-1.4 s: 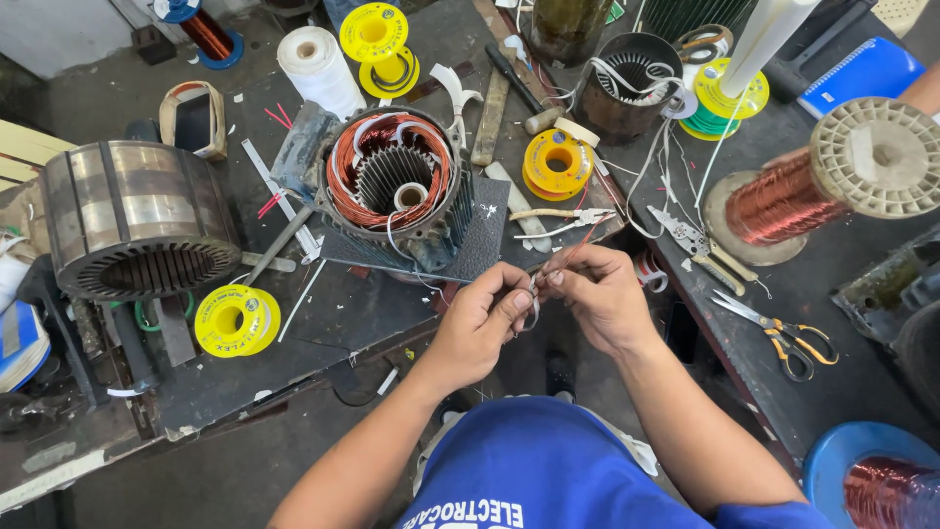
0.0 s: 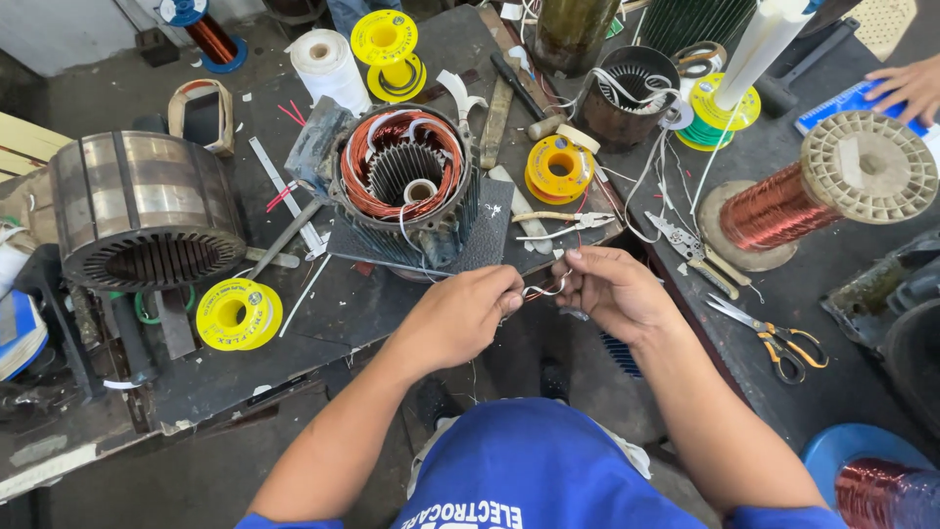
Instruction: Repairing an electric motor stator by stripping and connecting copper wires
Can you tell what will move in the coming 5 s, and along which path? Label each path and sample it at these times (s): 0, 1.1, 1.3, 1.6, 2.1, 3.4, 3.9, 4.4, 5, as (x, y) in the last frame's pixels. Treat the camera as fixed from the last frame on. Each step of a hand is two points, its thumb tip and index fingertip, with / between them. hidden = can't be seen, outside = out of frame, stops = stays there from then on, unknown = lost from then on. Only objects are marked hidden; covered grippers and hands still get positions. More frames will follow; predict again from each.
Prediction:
copper wire bundle with white tie: (540, 291) (561, 302) (576, 306) (560, 309) (518, 302) (543, 309) (482, 335) (435, 391) (472, 386)
beige spool of copper wire: (805, 198) (805, 198) (805, 198) (805, 198) (805, 198) (816, 183) (724, 310) (640, 406) (576, 367)
left hand: (517, 292)/(512, 299) (540, 294)/(529, 305) (556, 302)/(545, 310) (554, 302)/(548, 307) (464, 300)/(474, 297) (496, 311)/(496, 321) (457, 335)/(455, 341) (436, 392)/(436, 396) (466, 395)/(468, 394)
right hand: (568, 251)/(557, 266) (593, 266)/(603, 273) (614, 237)/(606, 265) (560, 283)/(545, 300) (575, 276)/(570, 293) (838, 213)/(854, 199) (854, 417)/(848, 410) (681, 431)/(675, 406) (584, 396)/(579, 382)

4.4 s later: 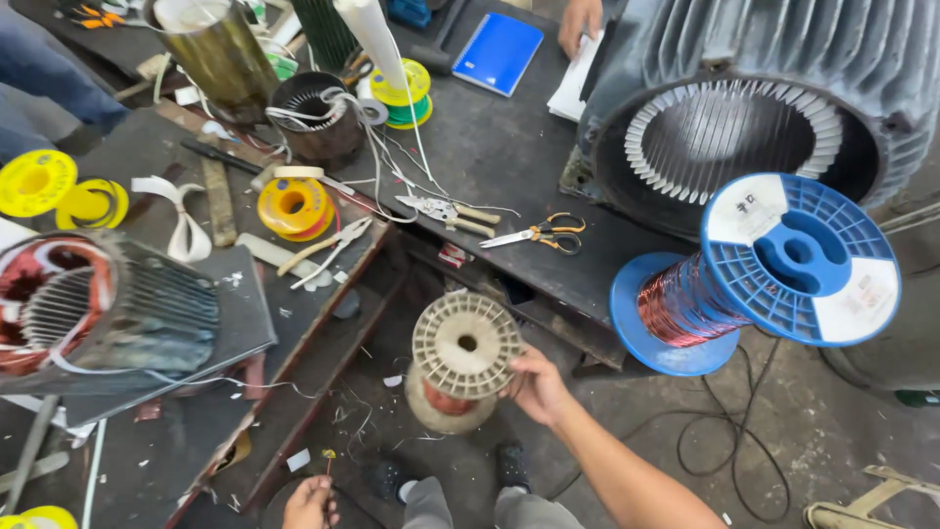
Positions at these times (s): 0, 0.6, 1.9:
copper wire bundle with white tie: (327, 473) (385, 439) (271, 417)
beige spool of copper wire: (460, 367) (462, 357) (362, 364)
left hand: (328, 475)/(332, 477) (383, 451)/(385, 448) (235, 445)/(245, 447)
right hand: (507, 363)/(496, 345) (484, 376)/(475, 367) (300, 406)/(302, 400)

